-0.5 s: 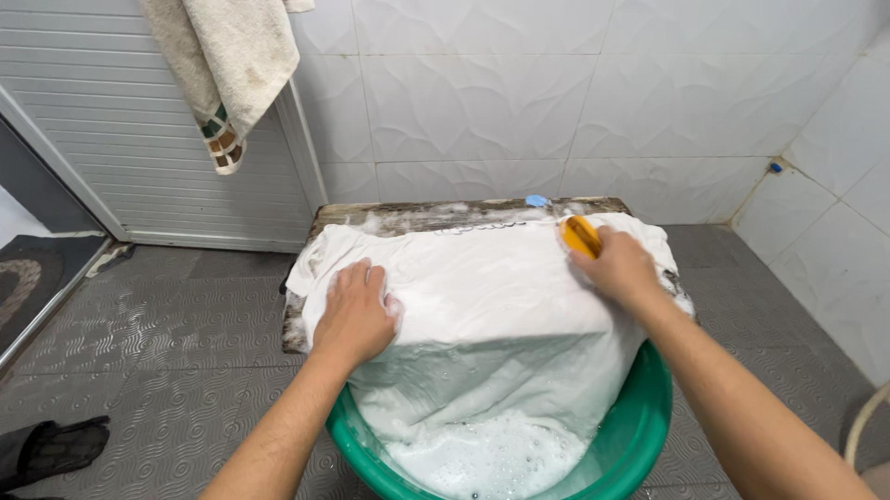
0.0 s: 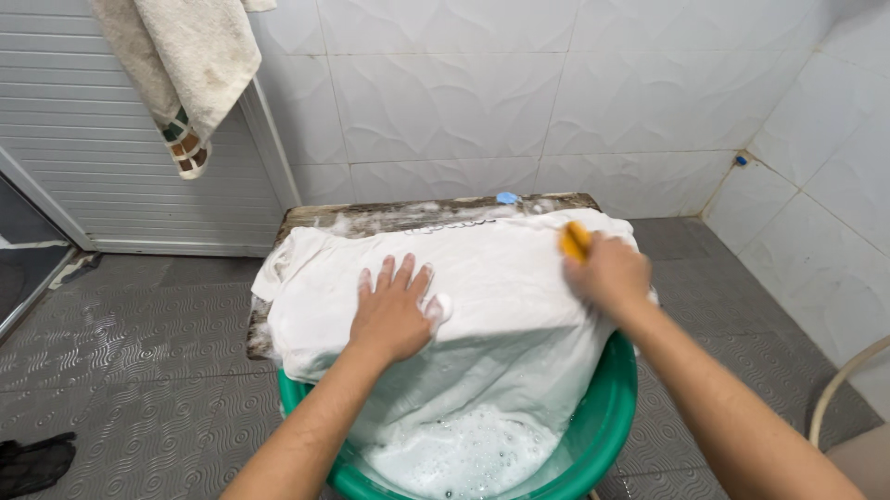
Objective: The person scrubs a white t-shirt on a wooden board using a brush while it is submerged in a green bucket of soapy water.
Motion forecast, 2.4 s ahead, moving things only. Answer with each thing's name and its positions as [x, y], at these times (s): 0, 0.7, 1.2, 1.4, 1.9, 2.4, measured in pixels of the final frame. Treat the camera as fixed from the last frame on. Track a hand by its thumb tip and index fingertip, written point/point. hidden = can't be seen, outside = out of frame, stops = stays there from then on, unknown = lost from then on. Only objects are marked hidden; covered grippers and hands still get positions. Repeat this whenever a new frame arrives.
yellow scrub brush: [576, 243] [477, 304] [471, 274] [596, 216] [606, 228] [605, 253]
left hand: [432, 304]/[424, 267] [438, 298]/[429, 271] [437, 293]/[418, 250] [438, 286]/[415, 249] stops
right hand: [565, 260]/[592, 248] [483, 330]/[496, 299] [473, 296]/[482, 268] [583, 229]/[610, 210] [591, 243]/[620, 229] [592, 270]/[618, 257]

